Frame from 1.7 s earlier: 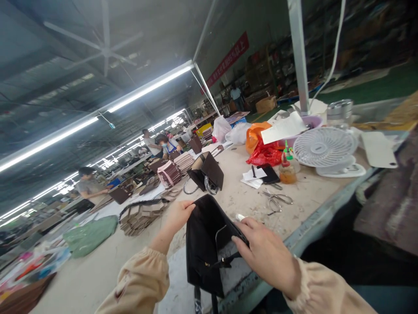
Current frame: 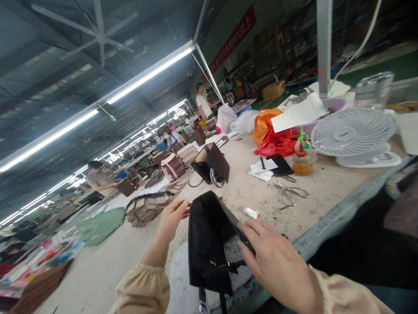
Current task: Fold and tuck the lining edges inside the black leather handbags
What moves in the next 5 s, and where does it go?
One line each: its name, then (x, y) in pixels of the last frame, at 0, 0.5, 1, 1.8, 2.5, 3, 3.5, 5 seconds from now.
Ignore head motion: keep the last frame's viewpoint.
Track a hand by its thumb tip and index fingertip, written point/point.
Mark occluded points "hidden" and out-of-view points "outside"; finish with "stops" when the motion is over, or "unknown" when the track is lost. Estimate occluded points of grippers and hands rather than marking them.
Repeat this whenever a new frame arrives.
left hand: (190, 201)/(191, 203) (196, 205)/(196, 205) (199, 206)/(197, 204) (193, 207)/(194, 208) (192, 204)/(192, 210) (190, 209)/(192, 211) (196, 203)/(195, 210) unknown

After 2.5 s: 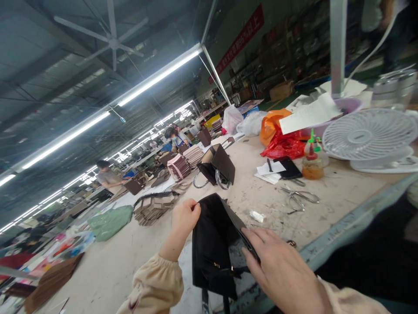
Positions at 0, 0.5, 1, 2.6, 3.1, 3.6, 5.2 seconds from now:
black leather handbag: (218, 244) (217, 245) (220, 245) (219, 247) (220, 245) (222, 246) (229, 243)

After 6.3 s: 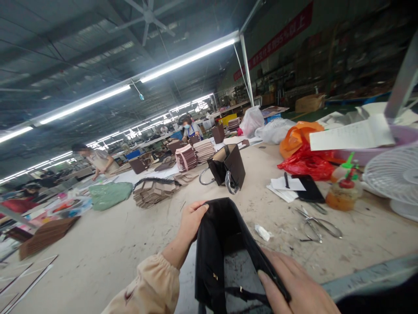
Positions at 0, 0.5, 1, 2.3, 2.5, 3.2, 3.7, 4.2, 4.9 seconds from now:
black leather handbag: (232, 258) (227, 259) (228, 258) (229, 262) (232, 262) (224, 260) (226, 263) (223, 262) (222, 262)
left hand: (211, 207)/(212, 204) (208, 208)/(207, 207) (206, 208)/(206, 211) (216, 200)/(218, 199) (203, 186)/(212, 195) (209, 205)/(199, 213) (202, 199)/(202, 204) (204, 204)/(201, 209) (205, 205)/(203, 207)

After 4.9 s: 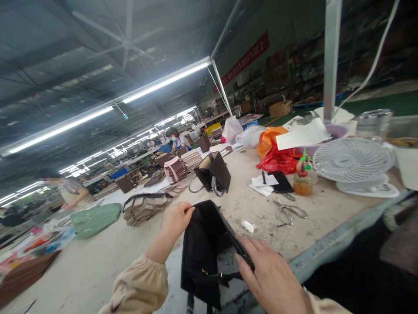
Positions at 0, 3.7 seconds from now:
black leather handbag: (210, 254) (221, 277)
right hand: (241, 253)/(234, 239) (290, 294)/(261, 257)

